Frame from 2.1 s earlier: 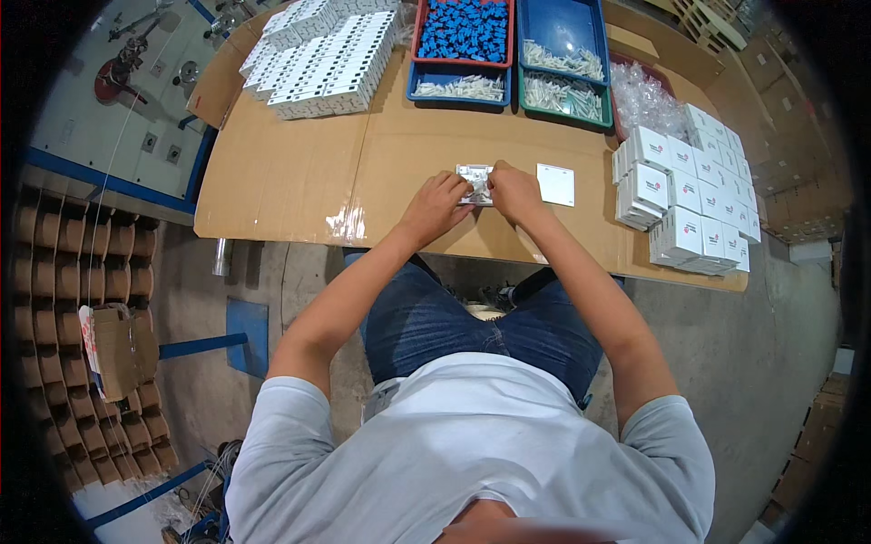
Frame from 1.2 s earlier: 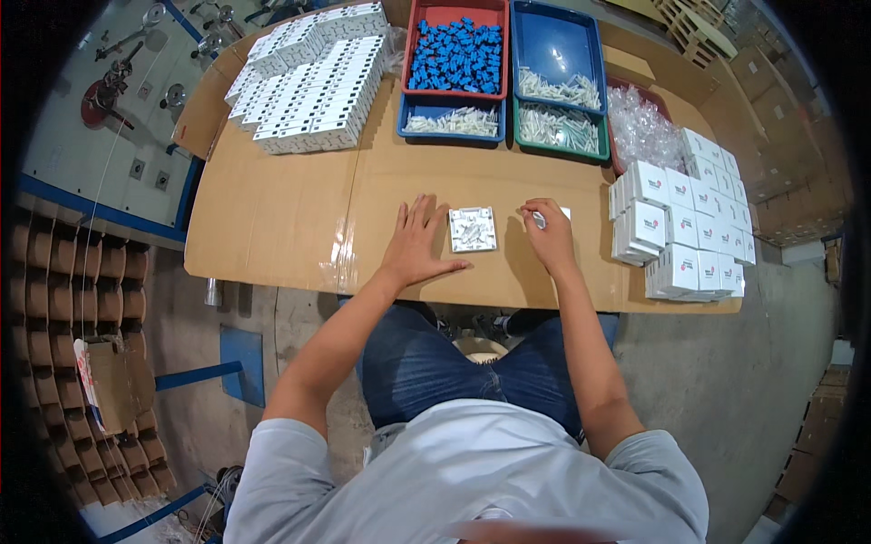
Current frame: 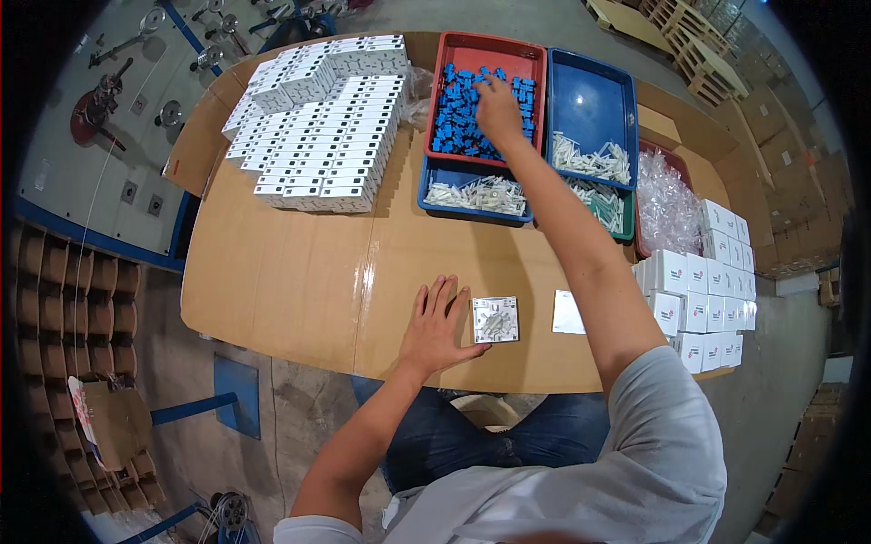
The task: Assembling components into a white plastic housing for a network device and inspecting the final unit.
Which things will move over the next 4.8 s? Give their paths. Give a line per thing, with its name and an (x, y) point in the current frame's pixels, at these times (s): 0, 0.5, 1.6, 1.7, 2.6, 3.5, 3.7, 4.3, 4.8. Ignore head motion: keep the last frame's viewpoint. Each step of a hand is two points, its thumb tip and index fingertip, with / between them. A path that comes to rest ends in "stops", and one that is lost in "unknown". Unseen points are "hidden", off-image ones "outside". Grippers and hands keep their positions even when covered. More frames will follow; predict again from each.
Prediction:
small blue connector: hidden hidden (558, 207) (550, 216) (483, 299) stops
right hand: (478, 100)/(472, 84) (533, 84)/(526, 76) (567, 218)/(558, 187) (567, 219)/(554, 196) (486, 310)/(484, 296) (487, 316)/(482, 297) (485, 318)/(482, 295) (543, 306)/(556, 279) (560, 317)/(586, 297)

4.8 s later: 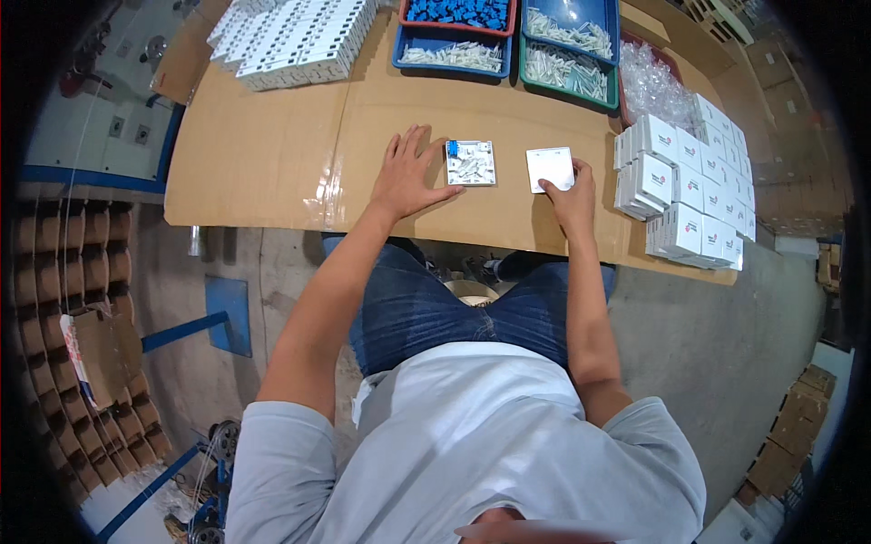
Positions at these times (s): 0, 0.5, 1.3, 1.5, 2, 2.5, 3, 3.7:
white plastic housing base: (471, 163) (471, 161) (457, 189) (465, 194) (496, 209) (507, 209) (500, 209) (498, 208)
white housing lid with logo: (550, 169) (563, 175) (572, 183) (574, 178) (560, 179) (520, 196) (512, 202) (504, 203)
small blue connector: (452, 148) (454, 146) (477, 189) (493, 205) (518, 230) (534, 227) (527, 225) (526, 221)
left hand: (459, 191)/(442, 138) (454, 183)/(443, 137) (413, 170)/(462, 167) (430, 169)/(488, 179) (460, 175)/(511, 182) (472, 170)/(520, 169) (468, 171)/(514, 169) (460, 171)/(510, 166)
right hand: (544, 180)/(571, 162) (560, 177)/(566, 166) (573, 177)/(567, 165) (574, 179)/(565, 164) (573, 147)/(551, 145) (525, 193)/(506, 175) (520, 195)/(496, 178) (507, 193)/(486, 180)

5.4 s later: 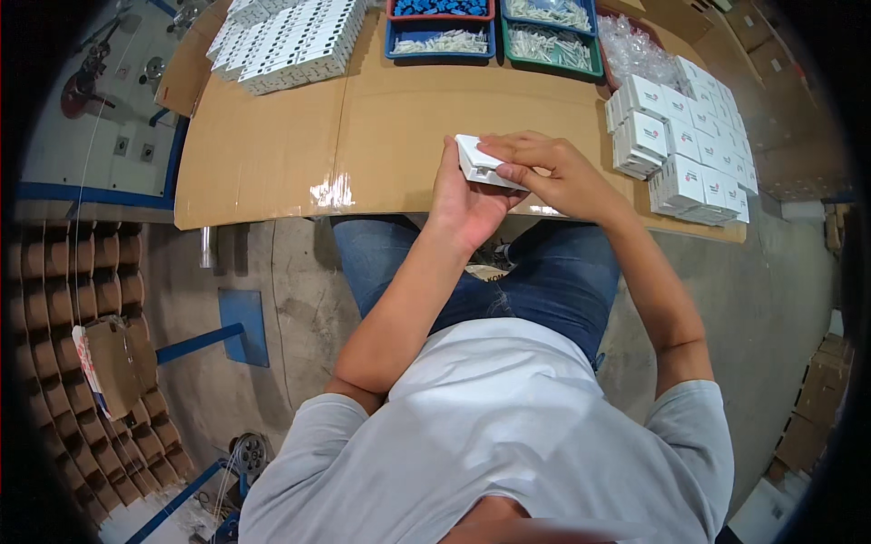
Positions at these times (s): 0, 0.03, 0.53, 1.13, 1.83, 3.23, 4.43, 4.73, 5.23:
white plastic housing base: (487, 174) (487, 172) (493, 182) (486, 179) (495, 181) (517, 169) (508, 183) (493, 182) (499, 164)
white housing lid with logo: (480, 151) (480, 149) (482, 151) (475, 154) (499, 186) (530, 173) (512, 179) (488, 163) (499, 149)
small blue connector: hidden hidden (519, 187) hidden hidden hidden hidden (519, 181) (530, 162)
left hand: (448, 141)/(497, 134) (447, 139)/(497, 133) (448, 146)/(496, 137) (444, 149)/(490, 138) (483, 166)/(494, 147) (494, 167)/(508, 154) (466, 154)/(497, 142) (452, 144)/(482, 146) (425, 134)/(456, 128)
right hand: (503, 173)/(484, 154) (504, 172)/(484, 152) (510, 166)/(491, 145) (500, 170)/(481, 152) (514, 208)/(524, 137) (506, 206)/(536, 142) (554, 155)/(541, 143) (526, 184)/(524, 137) (529, 179)/(518, 147)

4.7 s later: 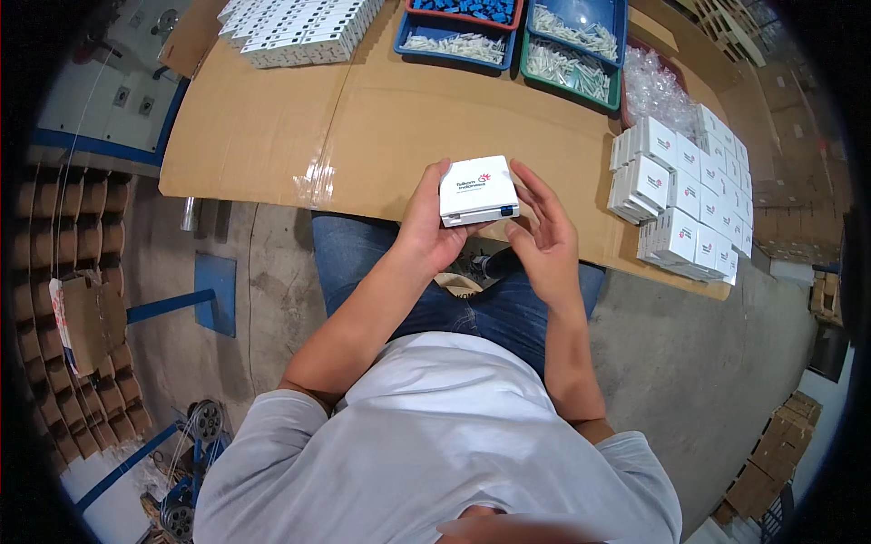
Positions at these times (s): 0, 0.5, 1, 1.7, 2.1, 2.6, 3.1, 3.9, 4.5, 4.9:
white plastic housing base: (479, 207) (486, 197) (446, 205) (443, 209) (436, 216) (433, 198) (479, 176) (479, 180) (479, 168) (476, 178)
white housing lid with logo: (478, 186) (489, 181) (452, 190) (451, 195) (445, 206) (441, 191) (487, 168) (481, 170) (482, 163) (478, 187)
small blue connector: (506, 211) (519, 200) (481, 217) (475, 225) (466, 235) hidden hidden hidden hidden hidden
left hand: (443, 161)/(475, 166) (413, 154)/(449, 150) (361, 152)/(418, 174) (357, 148)/(417, 171) (359, 149)/(411, 179) (383, 131)/(415, 162) (434, 159)/(469, 177) (457, 149)/(491, 167) (464, 172)/(475, 159) (476, 215)/(474, 185)
right hand: (511, 220)/(520, 169) (514, 217)/(509, 183) (471, 230)/(475, 195) (455, 232)/(466, 191) (451, 239)/(461, 201) (446, 238)/(459, 196) (482, 208)/(495, 178) (511, 191)/(521, 160) (512, 189)/(505, 179) (498, 217)/(503, 192)

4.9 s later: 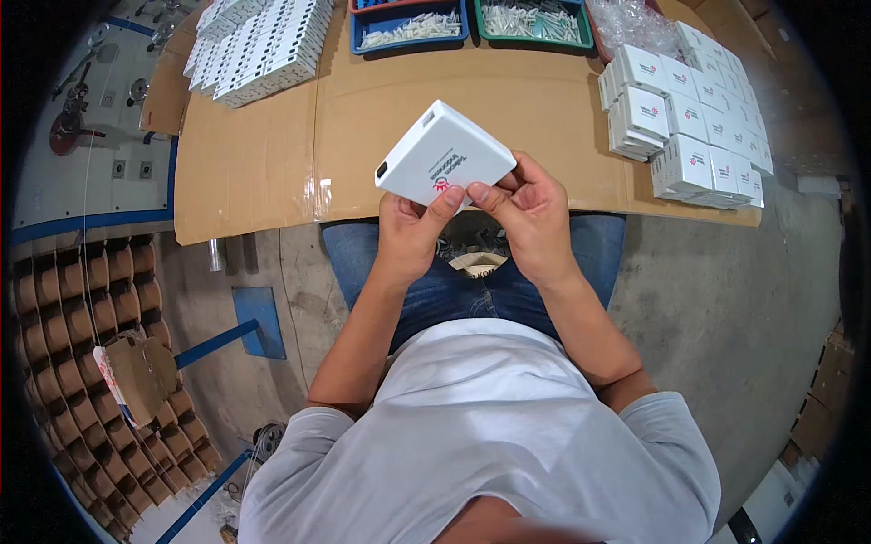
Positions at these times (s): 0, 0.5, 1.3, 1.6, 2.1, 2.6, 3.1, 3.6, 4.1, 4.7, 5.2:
white plastic housing base: (444, 154) (441, 160) (493, 154) (500, 146) (500, 159) (476, 151) (517, 154) (494, 153) (401, 74) (258, 19) (218, 20)
white housing lid with logo: (448, 162) (439, 175) (491, 175) (506, 163) (505, 167) (485, 155) hidden hidden hidden hidden hidden
small blue connector: hidden hidden (461, 153) (506, 123) hidden hidden hidden hidden hidden hidden hidden
left hand: (453, 190)/(447, 161) (414, 185)/(415, 159) (456, 196)/(444, 160) (479, 201)/(465, 148) (493, 201)/(480, 151) (471, 183)/(461, 142) (421, 183)/(426, 162) (327, 148)/(322, 138) (322, 147)/(316, 140) (326, 149)/(316, 142) (330, 149)/(316, 140)
right hand: (473, 187)/(474, 160) (469, 194)/(481, 149) (502, 183)/(507, 149) (520, 173)/(515, 141) (525, 172)/(501, 147) (501, 159)/(491, 137) (528, 148)/(514, 142) (497, 157)/(499, 143) (413, 71)/(409, 48) (257, 14)/outside (217, 16)/(212, 7)

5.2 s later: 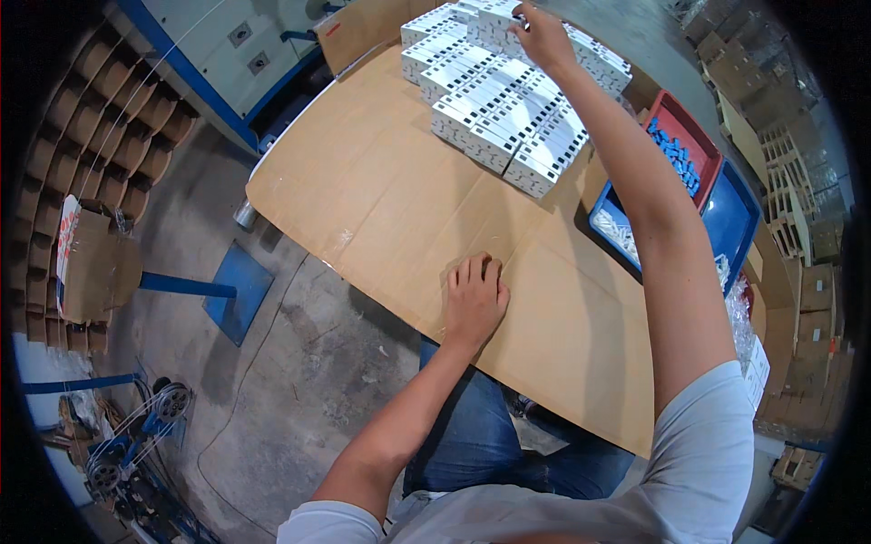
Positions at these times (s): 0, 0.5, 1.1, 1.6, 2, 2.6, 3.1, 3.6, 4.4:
white plastic housing base: (501, 30) (477, 31) (480, 36) (475, 34) (475, 37) (522, 45) stops
left hand: (500, 283)/(495, 263) (507, 289)/(496, 266) (508, 291)/(495, 263) (506, 290)/(493, 264) (505, 291)/(494, 264) (505, 285)/(493, 262) (497, 279)/(488, 261) (495, 274)/(489, 261) (487, 270)/(485, 262)
right hand: (510, 29)/(515, 14) (486, 33)/(487, 22) (496, 35)/(499, 29) (491, 34)/(495, 26) (486, 35)/(491, 26) (535, 79)/(537, 65) (609, 303)/(613, 297) (603, 401)/(606, 396) (597, 393)/(601, 389)

